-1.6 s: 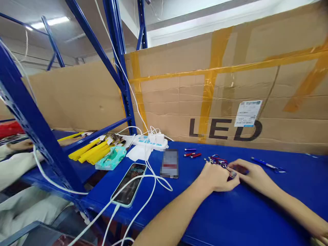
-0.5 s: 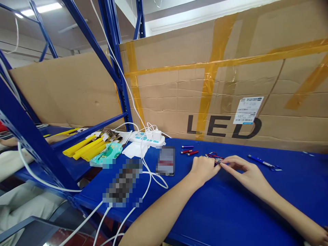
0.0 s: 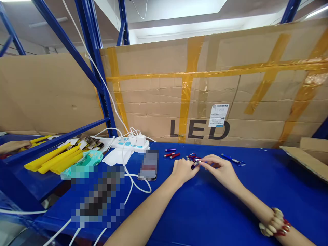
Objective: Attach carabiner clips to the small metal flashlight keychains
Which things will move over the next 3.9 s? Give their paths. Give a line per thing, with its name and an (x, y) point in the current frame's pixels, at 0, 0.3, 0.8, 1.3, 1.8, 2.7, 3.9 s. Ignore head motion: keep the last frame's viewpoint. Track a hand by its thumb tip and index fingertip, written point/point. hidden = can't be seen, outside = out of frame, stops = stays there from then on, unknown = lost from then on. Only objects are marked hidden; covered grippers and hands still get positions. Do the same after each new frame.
blue metal flashlight keychain: (195, 165) (195, 168) (194, 168) (193, 167) (174, 155) (173, 154) hidden
left hand: (197, 166)/(194, 169) (199, 169)/(194, 173) (199, 171)/(194, 171) (197, 169)/(192, 171) (179, 150)/(182, 155) (182, 151)/(182, 151) (174, 147)/(179, 158)
right hand: (200, 163)/(199, 162) (200, 166)/(198, 167) (199, 168)/(198, 168) (197, 168)/(196, 167) (202, 167)/(198, 164) (207, 164)/(202, 160) (207, 167)/(203, 166)

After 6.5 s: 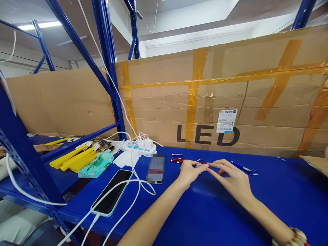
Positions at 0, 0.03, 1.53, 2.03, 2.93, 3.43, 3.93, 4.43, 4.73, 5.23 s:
blue metal flashlight keychain: (195, 165) (195, 165) (195, 169) (202, 173) (205, 176) (202, 172) (200, 169) (193, 166) (193, 166) (197, 164)
left hand: (209, 165)/(207, 170) (209, 165)/(207, 170) (201, 164)/(202, 174) (206, 172)/(206, 177) (206, 179)/(204, 181) (202, 180)/(203, 181) (201, 167)/(201, 175) (194, 163)/(193, 169) (196, 164)/(194, 168) (199, 166)/(198, 166)
right hand: (210, 168)/(208, 166) (210, 168)/(208, 166) (212, 170)/(207, 168) (212, 174)/(208, 173) (208, 177)/(206, 179) (205, 177)/(205, 180) (209, 167)/(207, 170) (200, 169)/(198, 172) (204, 170)/(203, 172) (205, 164)/(203, 165)

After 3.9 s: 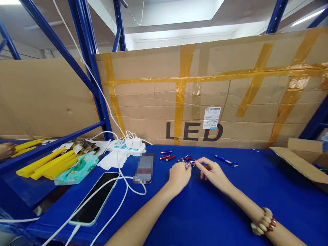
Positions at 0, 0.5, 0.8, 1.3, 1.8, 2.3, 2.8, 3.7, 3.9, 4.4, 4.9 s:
blue metal flashlight keychain: (188, 165) (182, 164) (181, 164) (185, 161) (188, 164) (191, 166) (192, 167) (191, 165) (191, 165) (180, 158) (176, 156)
left hand: (188, 164)/(189, 172) (182, 160)/(182, 166) (184, 161)/(182, 165) (187, 163)/(186, 163) (190, 164)/(193, 164) (194, 168)/(194, 167) (192, 168)/(196, 166) (193, 166)/(197, 166) (193, 165)/(196, 166) (181, 156)/(183, 158) (177, 154)/(180, 158)
right hand: (195, 163)/(194, 167) (187, 166)/(186, 168) (191, 167)/(190, 169) (192, 161)/(191, 162) (193, 161)/(192, 163) (194, 164)/(195, 165) (195, 167)/(196, 169) (195, 164)/(194, 166) (194, 164)/(195, 167) (199, 155)/(196, 158) (202, 163)/(195, 162)

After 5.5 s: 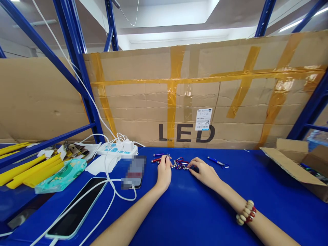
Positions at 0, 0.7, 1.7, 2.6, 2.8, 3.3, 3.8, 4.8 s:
blue metal flashlight keychain: (167, 159) (167, 161) (174, 165) stops
left hand: (167, 156)/(171, 160) (172, 159)/(169, 160) (178, 164)/(177, 167) (180, 166)/(179, 169) (179, 165)/(177, 168) (177, 163)/(174, 167) (178, 165)/(174, 167) (180, 164)/(177, 169)
right hand: (191, 169)/(188, 168) (189, 164)/(188, 165) (183, 174)/(177, 169) (185, 173)/(178, 166) (184, 173)/(178, 166) (183, 170)/(176, 164) (183, 168)/(176, 160) (183, 167)/(179, 165)

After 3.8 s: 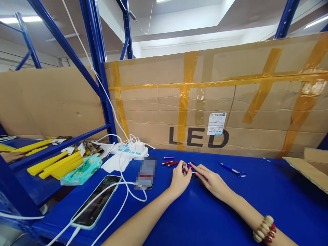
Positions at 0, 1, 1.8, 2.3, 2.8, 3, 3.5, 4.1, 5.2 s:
blue metal flashlight keychain: (184, 168) (186, 170) (184, 169) (185, 169) (187, 171) (187, 171) (191, 175) (191, 177) (188, 173)
left hand: (190, 169)/(186, 171) (193, 168)/(189, 173) (191, 165)/(187, 171) (191, 168)/(188, 173) (192, 167)/(188, 172) (193, 168)/(190, 172) (195, 177)/(194, 182) (195, 182)/(188, 183) (192, 176)/(186, 179)
right hand: (196, 172)/(188, 163) (196, 172)/(190, 170) (193, 174)/(187, 166) (194, 179)/(187, 173) (196, 174)/(192, 173) (200, 169)/(196, 167) (199, 171)/(194, 166) (197, 175)/(191, 169) (196, 175)/(189, 169)

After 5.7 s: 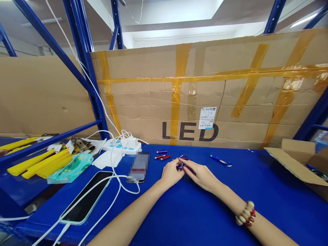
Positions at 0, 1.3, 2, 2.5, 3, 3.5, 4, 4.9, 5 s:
blue metal flashlight keychain: (181, 167) (214, 158) (220, 161) (222, 164) (226, 168) stops
red metal flashlight keychain: (166, 158) (168, 156) hidden hidden hidden hidden hidden (166, 148) (167, 148)
red metal flashlight keychain: (160, 156) hidden hidden hidden hidden hidden hidden (164, 147) (165, 147)
left hand: (183, 169)/(184, 165) (168, 162)/(170, 158) (170, 164)/(173, 161) (168, 164)/(172, 159) (168, 163)/(172, 159) (167, 163)/(171, 158) (167, 163)/(171, 158) (163, 152)/(165, 145) (163, 151)/(166, 146)
right hand: (186, 168)/(179, 159) (217, 158)/(219, 160) (221, 163)/(224, 164) (214, 157)/(211, 154) (190, 168)/(185, 165) (190, 168)/(184, 167) (190, 168)/(183, 165) (183, 171)/(180, 169) (185, 170)/(181, 170)

